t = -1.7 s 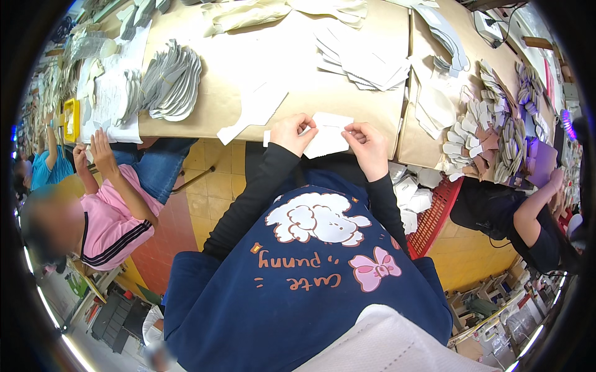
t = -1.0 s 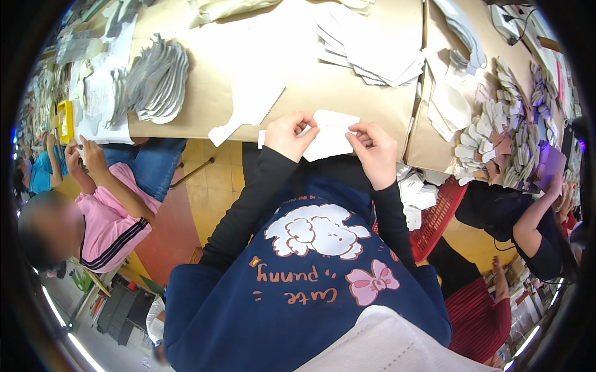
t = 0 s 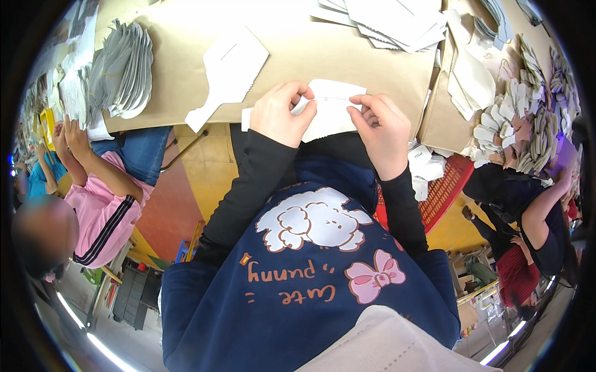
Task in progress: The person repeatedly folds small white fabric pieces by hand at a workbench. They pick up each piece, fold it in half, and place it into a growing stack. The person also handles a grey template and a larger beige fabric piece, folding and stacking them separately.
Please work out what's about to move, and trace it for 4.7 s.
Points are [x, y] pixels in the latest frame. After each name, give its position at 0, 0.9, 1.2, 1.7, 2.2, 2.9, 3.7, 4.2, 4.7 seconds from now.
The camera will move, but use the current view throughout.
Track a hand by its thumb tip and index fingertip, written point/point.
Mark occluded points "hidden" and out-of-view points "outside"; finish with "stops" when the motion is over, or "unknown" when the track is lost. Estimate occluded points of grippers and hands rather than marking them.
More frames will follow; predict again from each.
white slotted fabric piece: [329, 110] [328, 109] [329, 103] [325, 102] [332, 97] [333, 104] [394, 4] stops
white slotted fabric piece: [232, 70] [232, 70] [232, 70] [232, 70] [232, 70] [232, 70] [232, 70] [248, 74] [314, 71]
left hand: [313, 103]/[305, 97] [314, 98]/[309, 94] [313, 93]/[307, 87] [315, 90]/[306, 75] [316, 92]/[307, 73] [319, 101]/[316, 89] outside outside [165, 286]/[216, 255]
right hand: [353, 110]/[355, 101] [352, 108]/[345, 98] [356, 109]/[339, 99] [356, 109]/[330, 89] [367, 100]/[361, 87] [351, 106]/[360, 80] [292, 55]/[299, 27] [295, 62]/[298, 52] [365, 112]/[381, 108]

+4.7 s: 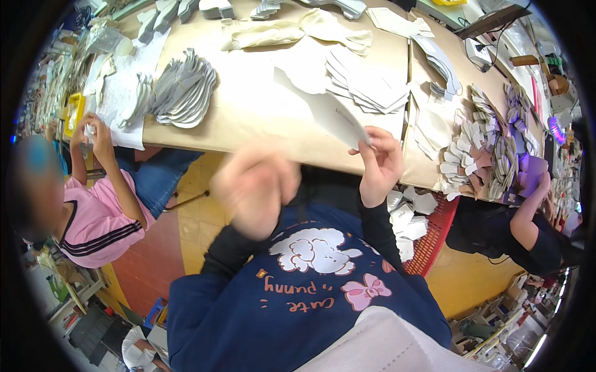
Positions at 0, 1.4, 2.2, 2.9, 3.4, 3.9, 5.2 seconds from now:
white slotted fabric piece: [332, 113] [307, 129] [308, 137] [326, 150] [249, 113] [247, 118] [247, 118]
small white printed label: hidden hidden hidden [349, 128] [346, 146] [329, 149] [353, 148]
small translucent tape patch: hidden hidden hidden [347, 128] [345, 145] [328, 148] [347, 150]
left hand: [247, 174]/[286, 169] [313, 153]/[309, 158] [316, 161]/[312, 160] [304, 168]/[303, 169] [261, 133]/[248, 116] [319, 154]/[312, 129] [333, 161]/[337, 160]
right hand: [359, 144]/[369, 139] [326, 154]/[327, 149] [324, 164]/[325, 158] [368, 128]/[364, 129] [359, 151]/[354, 151] [351, 151]/[354, 148] [366, 140]/[364, 139]

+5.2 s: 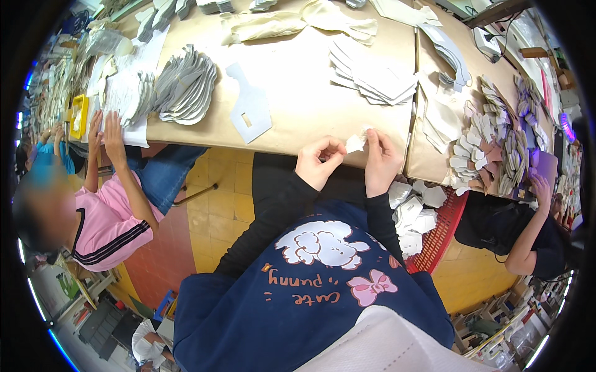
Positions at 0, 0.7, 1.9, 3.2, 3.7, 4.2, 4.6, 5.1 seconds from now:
small white printed label: [359, 140] [353, 147] [331, 156] [329, 149] [321, 146] [321, 143] stops
small translucent tape patch: [354, 143] [324, 141] [321, 137] stops
left hand: [340, 155]/[343, 153] [318, 160]/[324, 146] [323, 155]/[326, 152] [319, 146]/[322, 145] [311, 146]/[312, 139] [310, 139]/[302, 125] stops
right hand: [373, 132]/[372, 132] [358, 150]/[360, 143] [336, 156]/[334, 150] [342, 149]/[339, 142] [335, 145]/[332, 142] stops

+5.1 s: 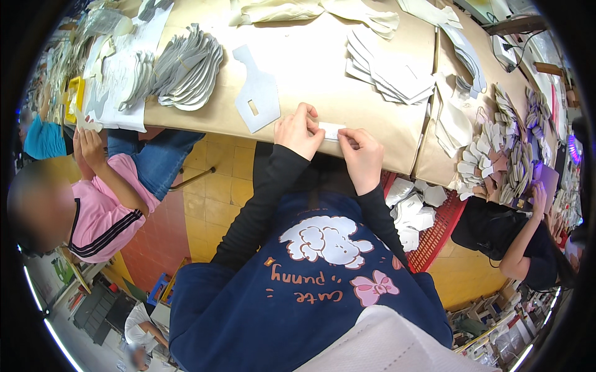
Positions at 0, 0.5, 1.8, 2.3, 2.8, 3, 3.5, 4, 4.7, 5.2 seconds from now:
white slotted fabric piece: [258, 99] [258, 99] [258, 99] [258, 99] [258, 99] [258, 99] [258, 99] [262, 96] [311, 190] [327, 176]
left hand: [319, 131]/[314, 117] [319, 130]/[315, 117] [321, 130]/[309, 118] [321, 131]/[315, 119] [318, 151]/[323, 133] [316, 150]/[323, 132] [317, 153]/[324, 133] [288, 134]/[258, 94] [311, 156]/[288, 100] [302, 177]/[308, 161]
right hand: [342, 136]/[343, 132] [341, 135]/[343, 134] [342, 138]/[343, 129] [341, 138]/[340, 134] [348, 149]/[348, 133] [334, 156]/[333, 134] [338, 154]/[335, 132] [355, 165]/[352, 148] [354, 166]/[355, 125] [347, 176]/[351, 175]

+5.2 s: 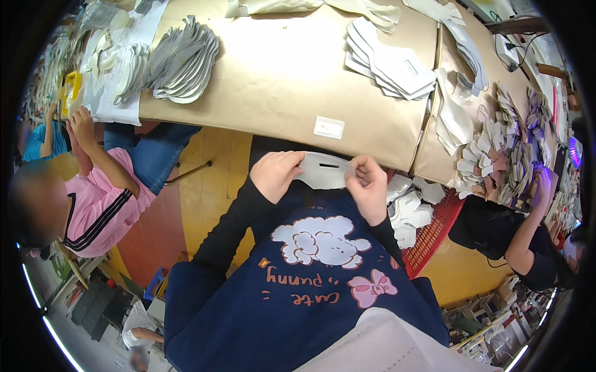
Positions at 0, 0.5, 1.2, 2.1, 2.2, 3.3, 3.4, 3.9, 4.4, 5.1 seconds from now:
white slotted fabric piece: [323, 171] [317, 158] [323, 137] [324, 139] [324, 140] [324, 137] [324, 137] [324, 136] [322, 135] [325, 131]
left hand: [298, 171]/[304, 156] [299, 152]/[294, 134] [310, 136]/[309, 130] [310, 138]/[308, 132] [310, 139]/[309, 131] [311, 135]/[309, 130] [311, 134]/[309, 128] [310, 133]/[310, 122] [315, 130]/[315, 112] [314, 130]/[312, 109]
right hand: [345, 172]/[348, 171] [342, 163]/[348, 158] [347, 144]/[349, 136] [347, 147]/[348, 139] unknown

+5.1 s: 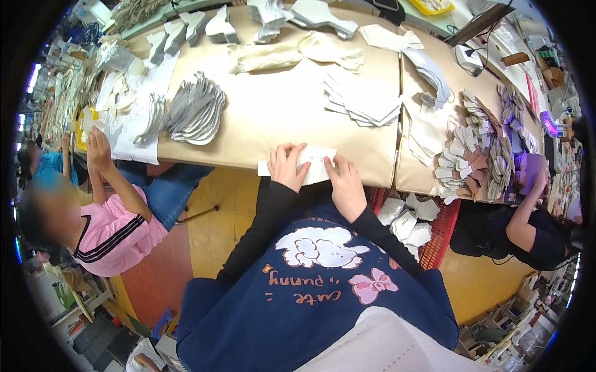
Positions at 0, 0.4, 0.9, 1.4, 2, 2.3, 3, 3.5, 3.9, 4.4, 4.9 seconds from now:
white slotted fabric piece: [316, 164] [327, 170] [363, 99] hidden hidden hidden hidden hidden hidden hidden hidden
stack of white and grey fabric pieces: [363, 100] [363, 100] [363, 100] [360, 114] [349, 123] [351, 121] [348, 113] [333, 148] [328, 156] [335, 103] [338, 99]
left hand: [306, 164]/[303, 147] [322, 164]/[321, 151] [362, 101]/[364, 74] [359, 124]/[357, 95] [351, 136]/[364, 109] [350, 131]/[356, 110] [337, 124]/[338, 102] [331, 146]/[343, 140] [324, 142]/[343, 141] [308, 106]/[305, 99] [315, 104]/[308, 92]
right hand: [339, 181]/[327, 159] [342, 167]/[342, 158] [385, 157]/[384, 144] [380, 144]/[377, 131] [366, 137]/[367, 114] [370, 140]/[387, 111] [364, 132]/[387, 110] [370, 162]/[354, 142] [344, 157]/[344, 128] [346, 100]/[352, 95] [335, 120]/[344, 91]

